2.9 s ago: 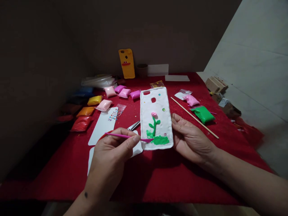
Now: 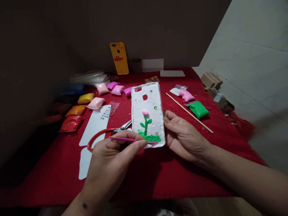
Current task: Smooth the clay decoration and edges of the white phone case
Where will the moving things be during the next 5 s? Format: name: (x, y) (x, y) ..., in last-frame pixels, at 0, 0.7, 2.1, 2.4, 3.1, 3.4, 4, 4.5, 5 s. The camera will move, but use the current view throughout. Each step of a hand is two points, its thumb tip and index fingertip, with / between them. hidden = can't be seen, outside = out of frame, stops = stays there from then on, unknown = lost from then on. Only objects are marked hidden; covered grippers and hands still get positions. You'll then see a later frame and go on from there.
white phone case with clay flower: (148, 115) (148, 114) (149, 116) (148, 116) (145, 123) (145, 123) stops
pink clay sculpting tool: (133, 140) (130, 139) (133, 179) (124, 179) (133, 141) (133, 139) (129, 143) (125, 140) (126, 140)
left hand: (146, 140)/(144, 142) (142, 136)/(140, 139) (132, 169)/(150, 159) (133, 167)/(147, 166) (146, 144)/(144, 144) (144, 140)/(141, 141) (141, 143)/(140, 144) (138, 141)/(136, 144) (138, 142)/(137, 142)
right hand: (159, 117)/(159, 112) (160, 119)/(157, 110) (161, 119)/(163, 114) (160, 119)/(162, 115) (157, 123)/(161, 124) stops

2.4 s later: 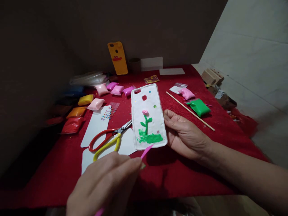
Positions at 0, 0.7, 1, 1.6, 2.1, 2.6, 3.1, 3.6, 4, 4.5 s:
white phone case with clay flower: (148, 116) (145, 123) (145, 122) stops
pink clay sculpting tool: (125, 179) (133, 141) (133, 139) (129, 143) (125, 140) (126, 141) (129, 141) stops
left hand: (134, 167)/(147, 166) (147, 143)/(144, 144) (144, 140)/(141, 141) (141, 143)/(140, 144) (138, 141)/(137, 143) (138, 142)/(137, 142) (139, 142)/(139, 143) (139, 141)/(138, 142) (139, 141)/(138, 143) (139, 143)/(139, 145)
right hand: (160, 118)/(162, 114) (157, 122)/(161, 123) (157, 122)/(162, 123) (158, 121)/(163, 122) (157, 120)/(161, 121) (158, 121)/(162, 121) (157, 120)/(161, 121) (158, 121)/(163, 121) (157, 120)/(160, 120) (157, 120)/(160, 120)

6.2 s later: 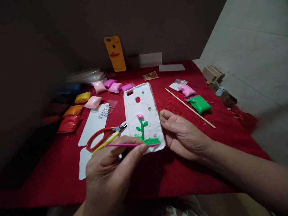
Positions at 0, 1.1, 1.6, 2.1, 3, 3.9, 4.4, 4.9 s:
pink clay sculpting tool: (132, 145) (131, 146) (126, 144) (128, 145) (129, 145) (125, 143) (123, 140) (126, 143)
left hand: (141, 147)/(143, 146) (140, 145)/(142, 145) (137, 142)/(139, 142) (139, 145)/(141, 144) (139, 143)/(141, 141) (136, 141)/(137, 142) (135, 138)/(136, 138) (136, 140)/(138, 143)

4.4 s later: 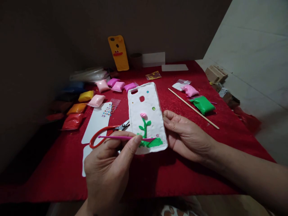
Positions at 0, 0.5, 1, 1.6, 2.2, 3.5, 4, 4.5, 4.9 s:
pink clay sculpting tool: (127, 138) (129, 141) (128, 138) (125, 142) (145, 176) (158, 179) (167, 181) (165, 180) (162, 179)
left hand: (138, 137)/(140, 136) (140, 138)/(142, 141) (138, 137)/(138, 138) (136, 140)/(138, 140) (147, 158)/(157, 155) (154, 165)/(159, 155) (161, 172)/(168, 162) (160, 176)/(165, 160) (155, 175)/(163, 162)
right hand: (159, 119)/(160, 116) (158, 119)/(161, 117) (158, 120)/(159, 117) (159, 119)/(163, 117) (159, 118)/(163, 117) (160, 117)/(158, 113) (161, 117)/(158, 111) (161, 117)/(157, 110) (161, 116)/(161, 112)

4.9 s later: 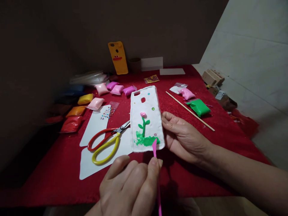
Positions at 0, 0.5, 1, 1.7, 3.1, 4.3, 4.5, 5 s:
white phone case with clay flower: (147, 119) (146, 119) (145, 121) (144, 121) (146, 119) (154, 101) stops
pink clay sculpting tool: (158, 180) (141, 181) (115, 156) (116, 145) (91, 153) (135, 147) stops
left hand: (151, 176)/(159, 164) (144, 170)/(151, 167) (130, 151)/(129, 154) (129, 141)/(129, 147) (106, 143)/(108, 150) (148, 139)/(155, 124) (148, 135)/(153, 126) (145, 133)/(147, 130)
right hand: (158, 119)/(158, 115) (157, 120)/(157, 116) (157, 123)/(161, 119) (156, 123)/(159, 120) (158, 119)/(153, 110) (166, 102)/(164, 94) (165, 103)/(163, 94) (165, 104)/(163, 97)

